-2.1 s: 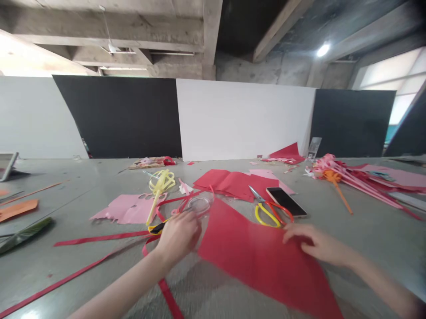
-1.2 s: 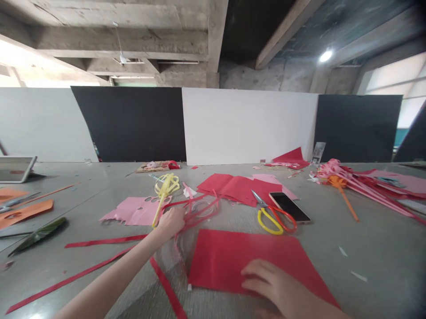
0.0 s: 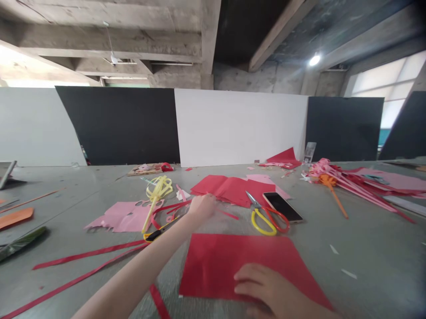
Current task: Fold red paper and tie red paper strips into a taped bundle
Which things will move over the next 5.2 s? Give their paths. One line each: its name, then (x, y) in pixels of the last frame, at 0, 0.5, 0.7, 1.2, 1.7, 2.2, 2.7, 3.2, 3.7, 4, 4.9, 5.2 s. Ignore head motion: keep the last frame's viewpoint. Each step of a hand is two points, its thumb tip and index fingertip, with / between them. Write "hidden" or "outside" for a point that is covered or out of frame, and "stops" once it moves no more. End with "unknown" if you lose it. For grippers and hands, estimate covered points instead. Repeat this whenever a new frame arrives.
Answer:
left hand: (217, 209)/(216, 203) (220, 292)/(223, 291) (220, 296)/(226, 289) (222, 304)/(223, 300) (222, 299)/(221, 301) (219, 288)/(218, 290) (220, 285)/(215, 283) (219, 283)/(214, 282) stops
right hand: (249, 313)/(235, 291) (248, 299)/(232, 284) (247, 298)/(237, 284) (244, 299)/(243, 300) (246, 289)/(248, 301) (247, 285)/(250, 292) (251, 282)/(255, 289) (247, 280)/(257, 285) stops

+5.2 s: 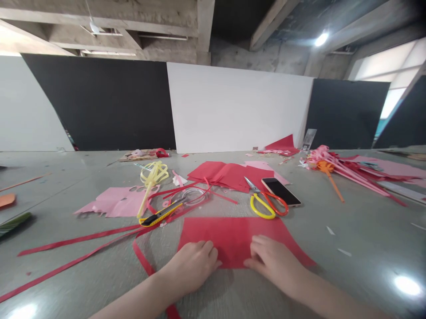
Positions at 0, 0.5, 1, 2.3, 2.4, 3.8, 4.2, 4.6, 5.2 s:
left hand: (217, 262)/(211, 264) (216, 261)/(210, 263) (216, 261)/(215, 263) (220, 289)/(240, 266) (220, 290)/(239, 264) (221, 290)/(241, 264) (217, 293)/(239, 267) (219, 293)/(240, 266) (231, 304)/(242, 267)

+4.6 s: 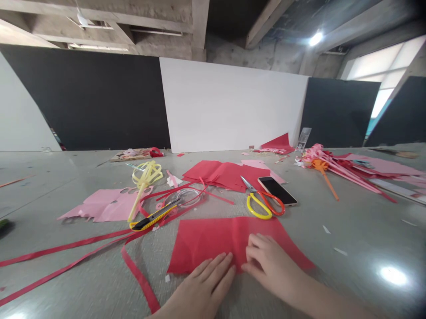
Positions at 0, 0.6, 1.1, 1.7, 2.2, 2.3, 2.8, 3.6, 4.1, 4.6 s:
left hand: (214, 300)/(236, 270) (227, 312)/(239, 271) unknown
right hand: (245, 262)/(252, 268) (244, 262)/(253, 268) (243, 261)/(254, 267) (242, 260)/(253, 266) (241, 252)/(252, 256) (240, 251)/(250, 254) (239, 252)/(246, 256) (239, 259)/(251, 264) (246, 259)/(255, 266) (252, 261)/(262, 264)

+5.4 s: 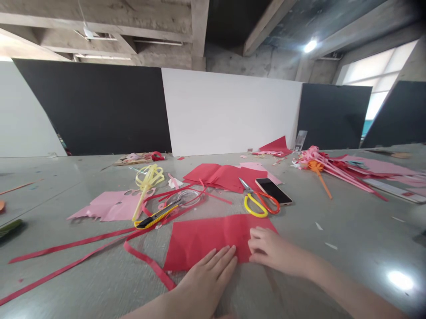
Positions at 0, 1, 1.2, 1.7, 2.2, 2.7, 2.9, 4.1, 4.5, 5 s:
right hand: (250, 256)/(259, 261) (257, 257)/(267, 259) (260, 258)/(268, 259) (260, 252)/(267, 260) (260, 253)/(267, 257) (261, 255)/(273, 255) (267, 252)/(277, 256) (266, 246)/(272, 244) (246, 245)/(252, 248) (253, 238)/(254, 244)

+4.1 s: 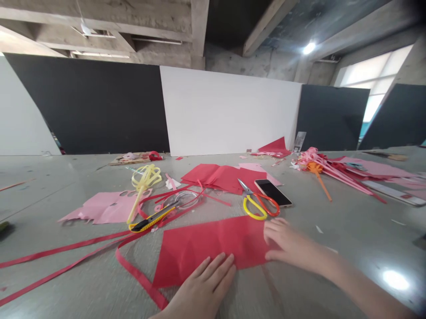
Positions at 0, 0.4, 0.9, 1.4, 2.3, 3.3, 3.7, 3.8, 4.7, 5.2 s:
long red paper strip: (138, 276) (138, 276) (138, 276) (138, 276) (138, 276) (138, 276) (138, 276) (138, 276) (138, 276) (130, 279)
left hand: (213, 301)/(238, 269) (218, 301)/(238, 269) (218, 302)/(238, 269) (219, 299)/(237, 270) (217, 301)/(236, 271) (212, 271)/(211, 274) (204, 276)/(191, 271) (198, 278)/(182, 270) (222, 296)/(237, 273) (212, 294)/(231, 274)
right hand: (265, 251)/(272, 248) (245, 249)/(251, 253) (252, 241)/(254, 248) (263, 236)/(263, 238) (269, 232)/(270, 239) (237, 264)/(240, 270) (237, 263)/(243, 267) stops

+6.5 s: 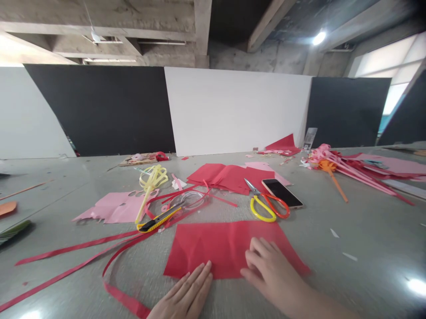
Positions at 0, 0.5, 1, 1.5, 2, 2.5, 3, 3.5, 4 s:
long red paper strip: (116, 292) (105, 299) (93, 305) (104, 294) stops
right hand: (246, 266)/(252, 271) (246, 268)/(252, 271) (246, 267)/(253, 273) (247, 267)/(252, 273) (254, 267)/(262, 272) (254, 265)/(262, 270) (250, 276)/(240, 281) (250, 273)/(242, 282) (252, 272)/(255, 282)

